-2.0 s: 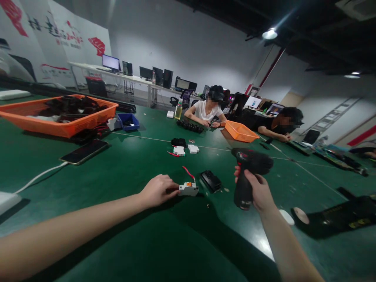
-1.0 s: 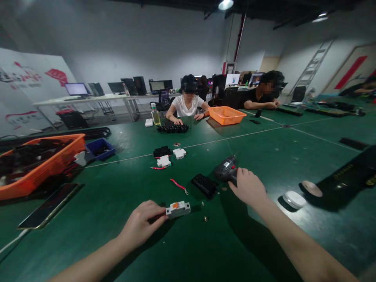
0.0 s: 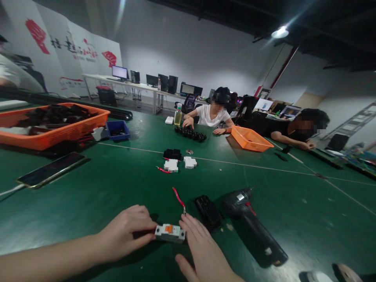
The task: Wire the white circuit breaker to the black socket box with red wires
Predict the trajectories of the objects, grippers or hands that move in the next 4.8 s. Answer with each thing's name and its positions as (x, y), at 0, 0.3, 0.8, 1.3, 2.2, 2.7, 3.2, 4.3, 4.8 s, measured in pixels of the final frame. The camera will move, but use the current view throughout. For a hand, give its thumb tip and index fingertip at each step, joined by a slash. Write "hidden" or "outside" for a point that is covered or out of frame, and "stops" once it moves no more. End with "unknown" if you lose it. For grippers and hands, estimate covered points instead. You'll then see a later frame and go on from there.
white circuit breaker with orange switch: (170, 233) (170, 234) (170, 234) (167, 227) (167, 215) (165, 218) (165, 218) (165, 220) (164, 223)
short red wire with ring terminal: (179, 199) (179, 199) (183, 212) (191, 223) (197, 216) (194, 222) (194, 224) (194, 230) (193, 232)
left hand: (154, 234)/(160, 233) (153, 234)/(161, 232) (152, 238)/(160, 233) (151, 234)/(156, 228) (151, 221)/(156, 217) stops
right hand: (179, 261)/(178, 224) (180, 258)/(176, 223) (189, 247)/(181, 227) (203, 231)/(200, 218) (206, 234)/(209, 233) (208, 229)/(207, 232) (208, 227)/(208, 234) (204, 234)/(207, 240) (204, 236)/(208, 243)

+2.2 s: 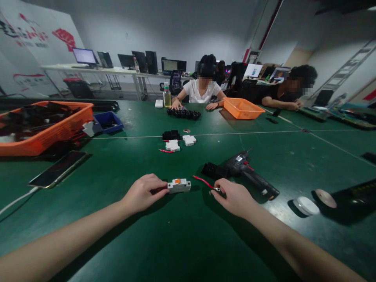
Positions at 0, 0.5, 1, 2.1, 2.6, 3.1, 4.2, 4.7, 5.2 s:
white circuit breaker with orange switch: (179, 185) (178, 187) (178, 187) (178, 188) (178, 191) stops
short red wire with ring terminal: (204, 182) (203, 186) (204, 188) (204, 192) (204, 193) (203, 194) (204, 197) stops
right hand: (215, 191)/(217, 191) (216, 187)/(215, 189) (215, 185)/(217, 190) (213, 191)/(216, 195) (213, 192)/(218, 197) (213, 192)/(215, 197) (212, 202)/(210, 200) stops

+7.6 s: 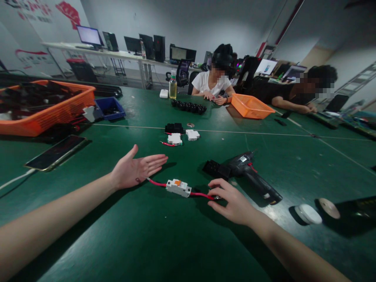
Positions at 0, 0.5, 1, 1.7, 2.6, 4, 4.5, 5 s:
left hand: (139, 146)/(165, 156) (142, 146)/(164, 155) (143, 149)/(164, 153) (135, 143)/(164, 154) (139, 147)/(165, 156) (157, 185)/(166, 176) (164, 188)/(170, 181) (164, 187)/(168, 183)
right hand: (211, 203)/(209, 198) (211, 203)/(208, 198) (212, 202)/(209, 198) (213, 201)/(208, 198) (212, 200)/(208, 198) (213, 201)/(209, 197) (211, 199)/(208, 196) (209, 196)/(206, 195)

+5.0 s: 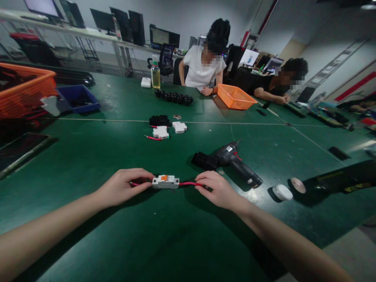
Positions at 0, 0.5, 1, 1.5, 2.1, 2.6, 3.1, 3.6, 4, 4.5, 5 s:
black cordless drill: (238, 163) (238, 163) (238, 162) (266, 163) (282, 267) (254, 272) outside (275, 190) (240, 152) (242, 158) (244, 163)
white circuit breaker with orange switch: (166, 182) (167, 180) (167, 180) (167, 180) (171, 176) (171, 179) (171, 178) (171, 178) (169, 179) (165, 180) (151, 181)
short red wire with ring terminal: (192, 183) (193, 183) (193, 183) (193, 183) (193, 183) (193, 183) (193, 183) (193, 183) (193, 183) (188, 180) (174, 180)
left hand: (150, 184)/(156, 179) (141, 181)/(148, 167) (159, 260)/(185, 235) (161, 244)/(180, 226) (160, 212)/(176, 194) (160, 214)/(175, 195) (161, 213)/(176, 194) (162, 211)/(177, 192) (161, 207)/(177, 189) (162, 196)/(174, 181) (159, 189)/(164, 177)
right hand: (198, 187)/(195, 187) (207, 179)/(203, 174) (228, 166)/(235, 161) (258, 155)/(252, 163) (262, 227)/(238, 237) (244, 239)/(218, 240) (239, 254)/(214, 245) (261, 181)/(247, 174) (236, 158)/(243, 157) (236, 162)/(245, 159) (208, 190)/(203, 183)

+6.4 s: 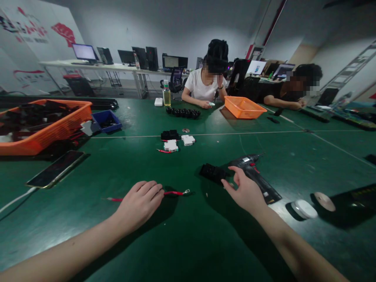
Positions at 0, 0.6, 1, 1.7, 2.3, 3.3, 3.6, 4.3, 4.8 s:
black socket box: (213, 174) (216, 176) (215, 182) (207, 195) (206, 196) (204, 198) stops
right hand: (225, 181)/(229, 171) (221, 185)/(225, 175) (228, 178)/(231, 189) (220, 189)/(225, 202) (220, 190)/(224, 205) (219, 190)/(223, 205) (220, 188)/(223, 202) (225, 187)/(223, 186) (228, 182)/(227, 186)

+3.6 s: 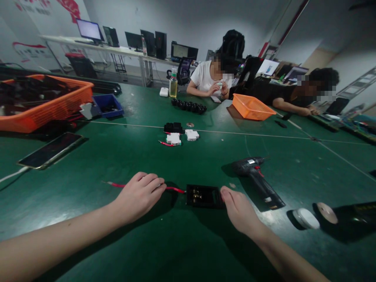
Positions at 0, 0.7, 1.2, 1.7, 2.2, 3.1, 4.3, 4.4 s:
black socket box: (203, 197) (203, 196) (203, 196) (203, 196) (201, 194) (202, 195) (177, 205) (177, 205)
right hand: (223, 188)/(224, 202) (227, 187)/(225, 185) (232, 182)/(231, 187) (226, 184)/(224, 184) (221, 190)/(218, 187) (220, 187)/(218, 183) (192, 192)/(189, 192) (192, 192)/(190, 193)

